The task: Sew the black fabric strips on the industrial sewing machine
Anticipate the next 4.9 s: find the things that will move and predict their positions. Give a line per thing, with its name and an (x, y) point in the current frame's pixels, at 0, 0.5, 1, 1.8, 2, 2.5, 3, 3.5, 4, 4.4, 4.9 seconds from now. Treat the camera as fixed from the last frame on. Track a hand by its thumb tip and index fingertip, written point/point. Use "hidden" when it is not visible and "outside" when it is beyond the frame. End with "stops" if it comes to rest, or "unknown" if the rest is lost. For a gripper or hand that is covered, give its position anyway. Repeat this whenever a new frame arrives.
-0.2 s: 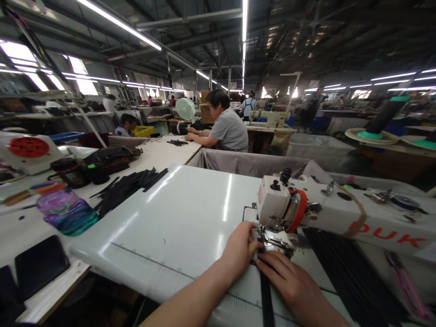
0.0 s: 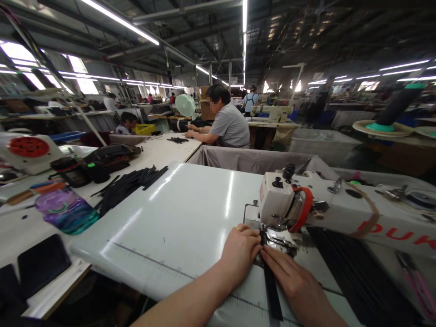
black fabric strip: (271, 286) (268, 286) (269, 283) (264, 249) (264, 245) (264, 236) (265, 234) (260, 235) (255, 270) (266, 269) (268, 273)
left hand: (262, 246)/(263, 249) (262, 245)/(266, 249) (264, 244)/(267, 242) (262, 241)/(267, 244) (262, 241)/(267, 244) (263, 241)/(268, 241) (265, 239)/(267, 242) (258, 227)/(263, 228) (259, 242)/(258, 248) (264, 244)/(266, 249) (264, 242)/(268, 247)
right hand: (283, 271)/(261, 255) (282, 271)/(260, 254) (280, 266)/(261, 250) (280, 265)/(266, 264) (283, 260)/(265, 253) (282, 259)/(264, 245) (282, 259)/(264, 244) (280, 257)/(265, 247) (275, 261)/(262, 250) (276, 257)/(266, 250) (280, 260)/(266, 250)

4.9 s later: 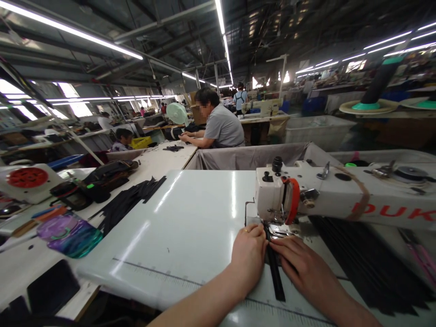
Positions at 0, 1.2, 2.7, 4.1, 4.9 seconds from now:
black fabric strip: (275, 268) (266, 230) (267, 230) (214, 204) (214, 204)
left hand: (267, 237)/(271, 241) (267, 235)/(270, 236) (267, 237)/(269, 236) (262, 236)/(264, 227) (266, 239)/(268, 234)

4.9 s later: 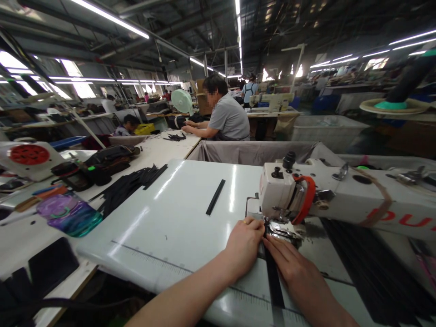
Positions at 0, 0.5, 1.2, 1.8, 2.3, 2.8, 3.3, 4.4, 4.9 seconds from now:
black fabric strip: (274, 282) (272, 271) (266, 239) (267, 229) (267, 227) (267, 230) (258, 213) (271, 259) (269, 245)
left hand: (266, 236)/(268, 231) (267, 232)/(268, 230) (266, 233)/(268, 230) (268, 232)/(269, 233) (265, 231)/(267, 231) (263, 229)/(267, 230) (257, 213)/(253, 218) (265, 240)/(270, 237) (264, 237)/(271, 235)
right hand: (284, 258)/(265, 241) (283, 251)/(264, 237) (286, 254)/(269, 252) (286, 249)/(267, 236) (286, 249)/(268, 236) (285, 249)/(269, 237) (284, 249)/(270, 240) (279, 252)/(268, 247) (285, 259)/(274, 262)

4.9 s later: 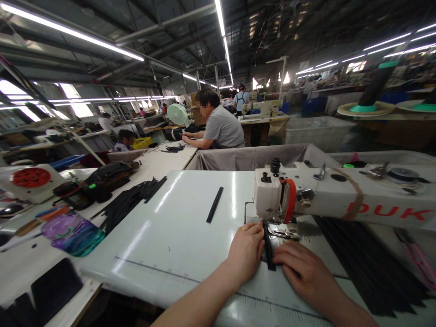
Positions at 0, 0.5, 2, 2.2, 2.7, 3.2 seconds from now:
black fabric strip: (268, 247) (266, 235) (265, 229) (264, 227) (264, 227) (249, 218)
left hand: (263, 240)/(270, 237) (265, 242)/(269, 238) (265, 240)/(267, 233) (266, 240)/(267, 232) (263, 240)/(268, 234) (251, 238)/(261, 229)
right hand: (284, 259)/(274, 264) (282, 252)/(269, 247) (283, 252)/(270, 247) (283, 252)/(270, 247) (283, 252)/(270, 247) (281, 256)/(267, 249)

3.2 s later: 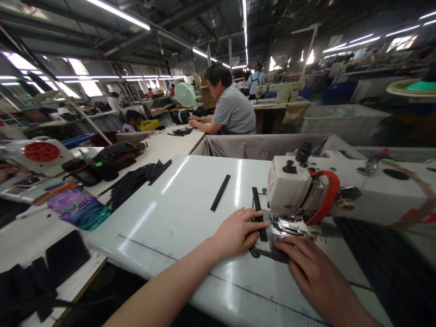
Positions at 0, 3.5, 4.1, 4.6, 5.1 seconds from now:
black fabric strip: (259, 213) (195, 186) stops
black fabric strip: hidden (271, 227) (271, 228) (278, 256) (280, 275)
left hand: (258, 233)/(270, 225) (267, 232)/(272, 226) (266, 233)/(272, 225) (273, 232)/(275, 234) (274, 239)/(276, 240)

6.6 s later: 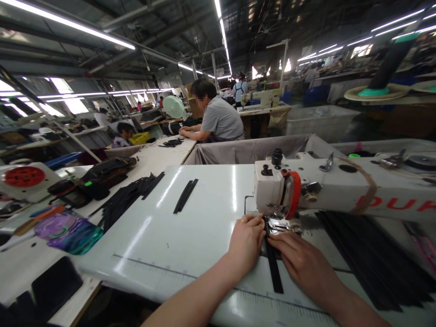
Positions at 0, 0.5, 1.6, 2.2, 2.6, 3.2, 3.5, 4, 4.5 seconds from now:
black fabric strip: (274, 263) (267, 237) (266, 225) (268, 225) (254, 207) (268, 263) (273, 259) (274, 258) (270, 239)
left hand: (266, 231)/(269, 233) (264, 230)/(269, 234) (265, 227)/(269, 230) (265, 231)/(270, 232) (254, 211)/(255, 212) (265, 237)/(270, 238) (266, 234)/(272, 239) (266, 233)/(270, 234) (264, 228)/(271, 232)
right hand: (284, 247)/(267, 243) (285, 247)/(272, 251) (284, 241)/(269, 232) (286, 241)/(268, 232) (286, 243)/(270, 235) (281, 245)/(269, 241) (282, 244)/(270, 237) (285, 243)/(271, 236) (287, 251)/(276, 257)

